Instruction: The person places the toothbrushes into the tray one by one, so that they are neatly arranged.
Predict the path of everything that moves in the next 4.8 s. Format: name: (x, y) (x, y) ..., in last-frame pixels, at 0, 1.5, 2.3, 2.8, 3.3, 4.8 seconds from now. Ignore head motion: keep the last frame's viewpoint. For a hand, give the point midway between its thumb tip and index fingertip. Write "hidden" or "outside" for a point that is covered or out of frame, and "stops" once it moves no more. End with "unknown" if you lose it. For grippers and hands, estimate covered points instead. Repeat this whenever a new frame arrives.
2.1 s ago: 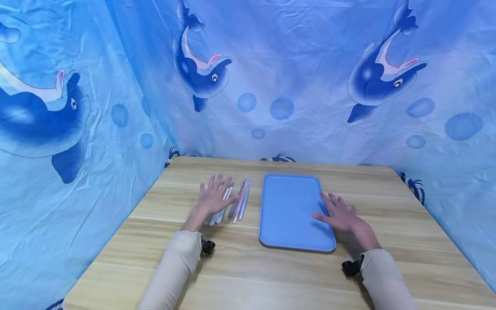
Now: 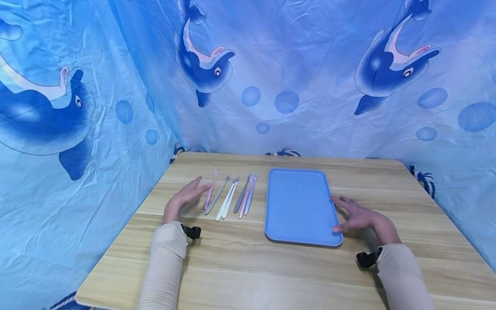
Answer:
left hand: (199, 181) (202, 190) (203, 193) (203, 193) (203, 194) (207, 186)

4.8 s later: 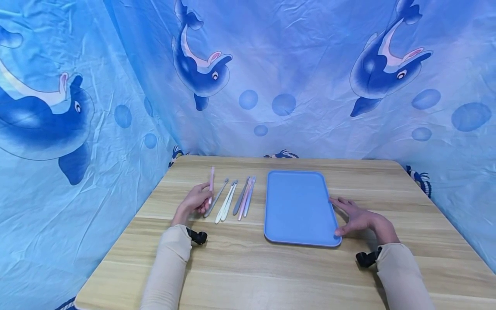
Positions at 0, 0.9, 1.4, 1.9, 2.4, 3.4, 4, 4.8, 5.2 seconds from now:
pink toothbrush: (212, 185) (230, 180) (243, 182) (254, 184) (269, 185) (296, 189) (311, 194) (324, 200) (326, 201)
left hand: (206, 188) (227, 185) (240, 187) (252, 188) (267, 188) (295, 193) (312, 197) (325, 203) (327, 206)

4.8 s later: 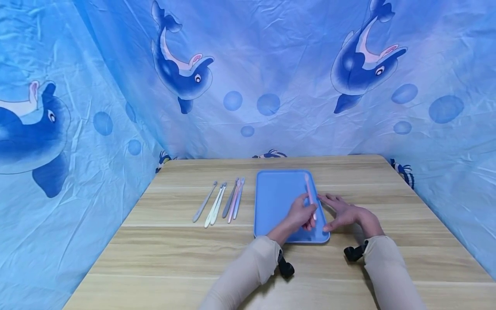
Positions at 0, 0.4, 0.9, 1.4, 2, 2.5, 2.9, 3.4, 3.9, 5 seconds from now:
left hand: (311, 200) (314, 203) (315, 205) (316, 208) (318, 209) (316, 209) (317, 209) (309, 196) (281, 185) (238, 178)

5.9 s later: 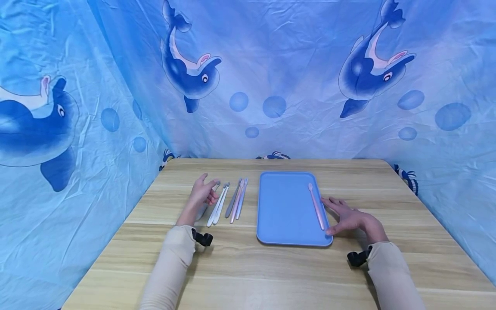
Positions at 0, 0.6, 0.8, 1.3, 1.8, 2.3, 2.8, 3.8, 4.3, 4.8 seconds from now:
left hand: (206, 177) (200, 187) (199, 190) (200, 194) (202, 196) (205, 198) (204, 199) (203, 198) (204, 195) (207, 190)

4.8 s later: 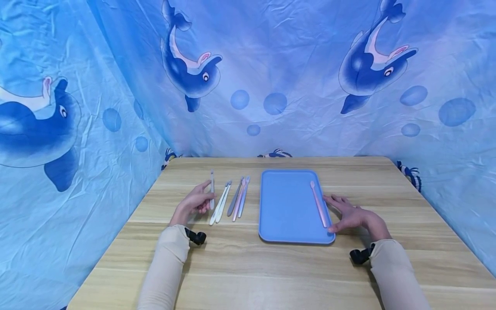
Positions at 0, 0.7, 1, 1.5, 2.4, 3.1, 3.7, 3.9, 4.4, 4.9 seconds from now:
gray toothbrush: (212, 190) (221, 185) (227, 186) (237, 186) (257, 189) (275, 191) (283, 193) (288, 193) (297, 195) (304, 197)
left hand: (208, 188) (217, 182) (223, 182) (233, 184) (254, 187) (273, 189) (282, 190) (287, 190) (296, 192) (304, 195)

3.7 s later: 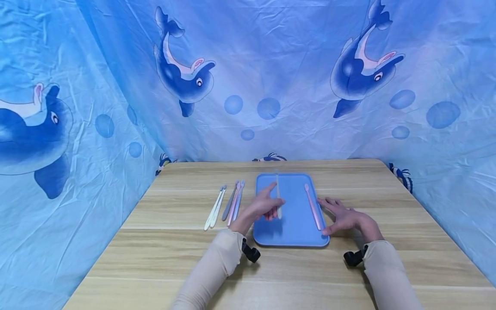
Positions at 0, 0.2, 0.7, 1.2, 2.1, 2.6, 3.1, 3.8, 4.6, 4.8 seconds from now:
gray toothbrush: (278, 195) (283, 196) (291, 198) (299, 199) (307, 202) (308, 204) (309, 206) stops
left hand: (277, 193) (281, 193) (290, 195) (298, 197) (306, 200) (308, 202) (308, 204) (310, 207) stops

